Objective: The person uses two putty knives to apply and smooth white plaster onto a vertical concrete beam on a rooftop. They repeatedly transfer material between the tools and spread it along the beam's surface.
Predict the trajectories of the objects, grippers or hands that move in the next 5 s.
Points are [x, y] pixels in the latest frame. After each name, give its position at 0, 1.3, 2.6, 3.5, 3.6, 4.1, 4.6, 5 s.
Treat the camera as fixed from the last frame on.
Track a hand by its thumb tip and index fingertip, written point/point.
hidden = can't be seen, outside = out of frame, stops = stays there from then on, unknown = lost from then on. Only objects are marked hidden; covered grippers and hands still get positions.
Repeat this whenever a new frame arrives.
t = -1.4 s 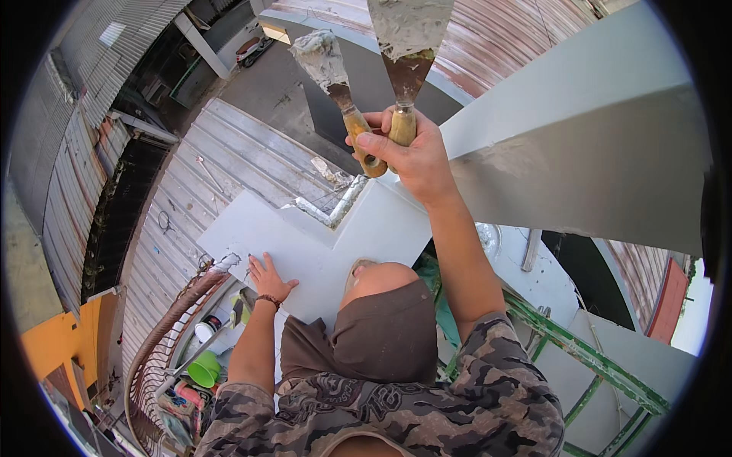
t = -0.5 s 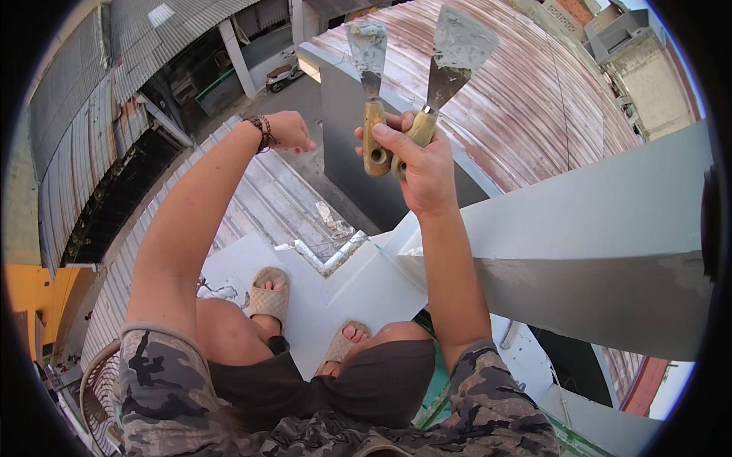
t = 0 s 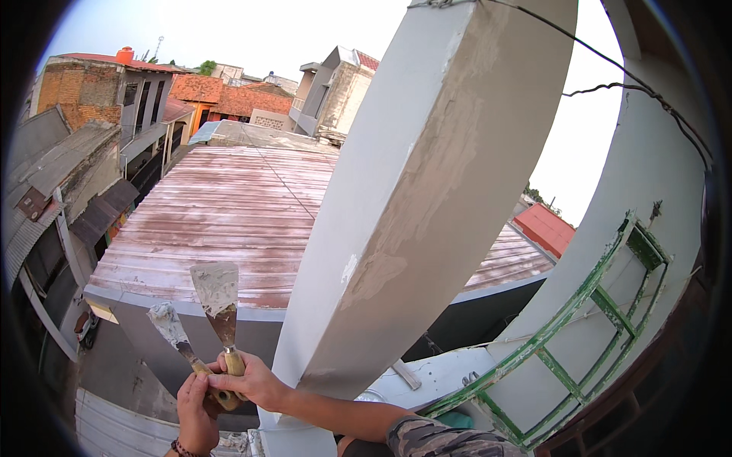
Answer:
narrow putty knife with wooden handle: [191, 356] [195, 314] outside hidden hidden hidden hidden hidden
wide putty knife with wooden handle: [225, 331] [540, 197] hidden hidden outside hidden hidden hidden
left hand: [197, 375]/[217, 369] [202, 325]/[202, 334] outside unknown
right hand: [212, 375]/[218, 370] [515, 200]/[514, 204] [447, 355]/[453, 366] unknown

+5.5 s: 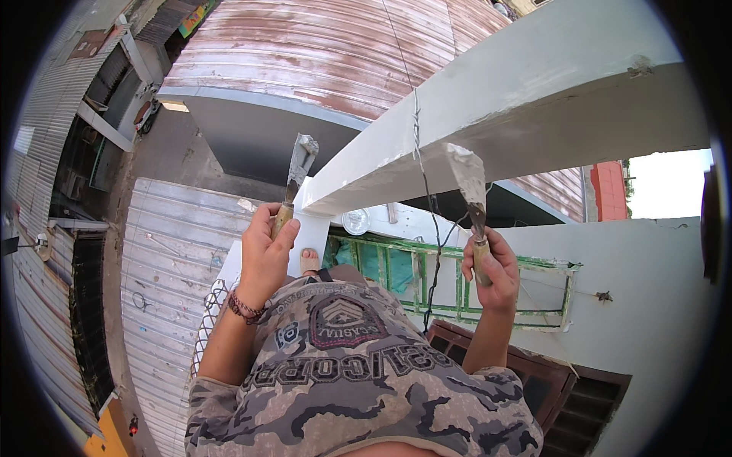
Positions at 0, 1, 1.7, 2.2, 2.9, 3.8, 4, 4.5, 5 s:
narrow putty knife with wooden handle: [292, 192] [397, 142] [407, 131] [413, 133] [386, 135] [349, 147] [351, 150] [343, 155] [373, 185]
wide putty knife with wooden handle: [477, 216] [472, 194] [451, 187] [476, 190] [521, 211] [413, 213] [445, 206] [461, 200] [556, 74]
left hand: [294, 221]/[288, 214] [391, 171]/[388, 161] [404, 156]/[400, 147] [408, 161]/[404, 151] [387, 166]/[380, 155] [349, 172]/[344, 162] [351, 176]/[346, 165] [347, 180]/[345, 174] [369, 214]/[365, 204]
right hand: [486, 253]/[472, 228] [469, 238]/[485, 213] [437, 250]/[448, 214] [491, 232]/[490, 210] [539, 249]/[537, 229] [432, 261]/[421, 238] [456, 264]/[461, 230] [492, 254]/[492, 219] [659, 54]/[623, 1]

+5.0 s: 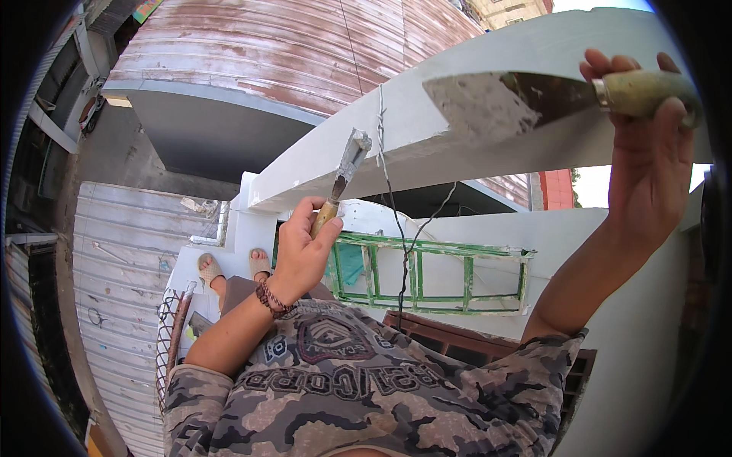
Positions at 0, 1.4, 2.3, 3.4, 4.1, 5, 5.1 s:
narrow putty knife with wooden handle: [339, 190] [321, 199] [322, 198] [330, 199] [338, 192] [340, 203] [340, 202]
wide putty knife with wooden handle: [560, 97] [441, 78] [456, 69] [530, 49] [501, 202] [474, 213] [475, 213]
left hand: [336, 222]/[330, 210] [323, 229]/[317, 214] [322, 230]/[316, 218] [331, 231]/[322, 215] [338, 229]/[331, 215] [340, 235]/[332, 219] [340, 235]/[332, 219]
right hand: [669, 109]/[644, 49] [430, 13]/outside [438, 28]/outside outside [514, 237]/[560, 223] [465, 275]/[478, 273] [464, 273]/[480, 272]

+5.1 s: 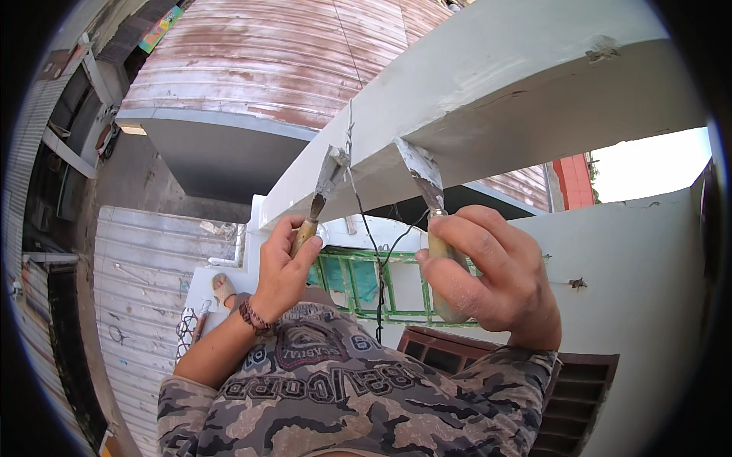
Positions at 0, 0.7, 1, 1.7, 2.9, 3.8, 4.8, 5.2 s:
narrow putty knife with wooden handle: [318, 206] [315, 204] [318, 200] [319, 188] [361, 229] [367, 222] [373, 218] [355, 212]
wide putty knife with wooden handle: [432, 199] [478, 194] [516, 189] [450, 233] [432, 255] [415, 249] [421, 242] [400, 251]
left hand: [318, 238]/[312, 224] [315, 239]/[310, 227] [317, 235]/[313, 222] [319, 225]/[320, 212] [356, 270]/[357, 249] [364, 265]/[365, 242] [377, 262]/[370, 235] [363, 250]/[351, 221]
right hand: [431, 269]/[436, 263] [472, 262]/[495, 261] [496, 260]/[550, 272] [517, 298]/[518, 269] [452, 302]/[431, 259] [426, 294]/[426, 262] [432, 287]/[425, 258] [421, 299]/[413, 267]

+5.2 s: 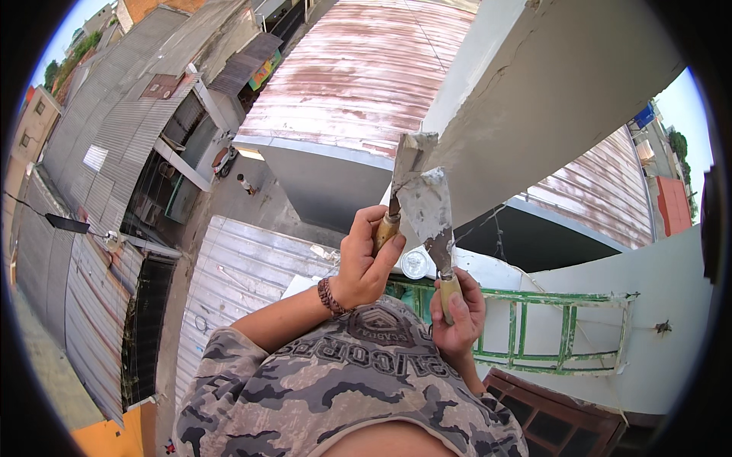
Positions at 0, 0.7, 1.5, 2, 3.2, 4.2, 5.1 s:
narrow putty knife with wooden handle: [395, 206] [353, 212] [371, 189] [415, 227] [415, 203] [384, 180] [378, 151]
wide putty knife with wooden handle: [440, 250] [463, 258] [462, 257] [471, 238] [492, 243] [532, 202] [593, 96]
left hand: [400, 238]/[391, 213] [331, 209]/[353, 192] [362, 222]/[364, 199] [409, 262]/[414, 235] [414, 233]/[411, 219] [388, 210]/[384, 194] [382, 179]/[382, 167]
right hand: [455, 298]/[454, 268] [491, 299]/[481, 268] [477, 301]/[478, 272] [482, 286]/[486, 260] [498, 292]/[493, 265] [539, 246]/[529, 213] [591, 132]/[603, 120]

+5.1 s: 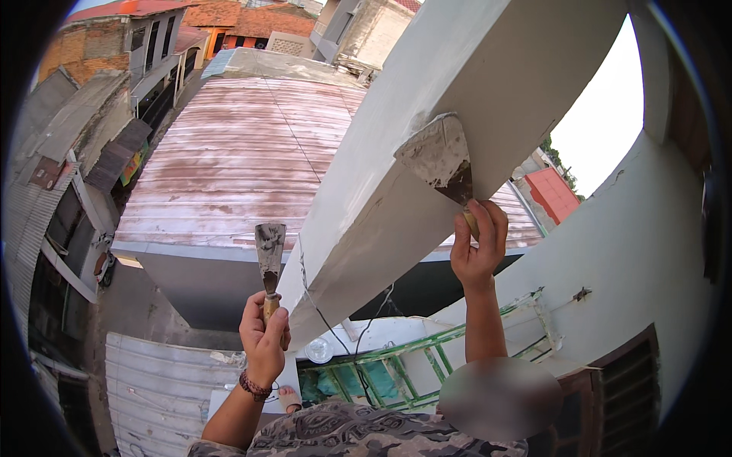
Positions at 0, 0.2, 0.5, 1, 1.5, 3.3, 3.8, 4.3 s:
narrow putty knife with wooden handle: [270, 283] [268, 283] [272, 278] [314, 246] [313, 251] [343, 262] [336, 263] [338, 237]
wide putty knife with wooden handle: [457, 185] [457, 181] [468, 189] [516, 226] [481, 209] [446, 61] [360, 58] hidden
left hand: [281, 309]/[276, 296] [279, 307]/[275, 295] [283, 303]/[279, 291] [321, 281]/[316, 263] [318, 283]/[310, 266] [344, 305]/[337, 280] [326, 298]/[330, 277] [319, 260]/[334, 254]
right hand: [459, 216]/[469, 204] [460, 211]/[469, 197] [472, 220]/[479, 204] [529, 273]/[541, 247] [474, 273]/[491, 226] [540, 39]/outside outside unknown

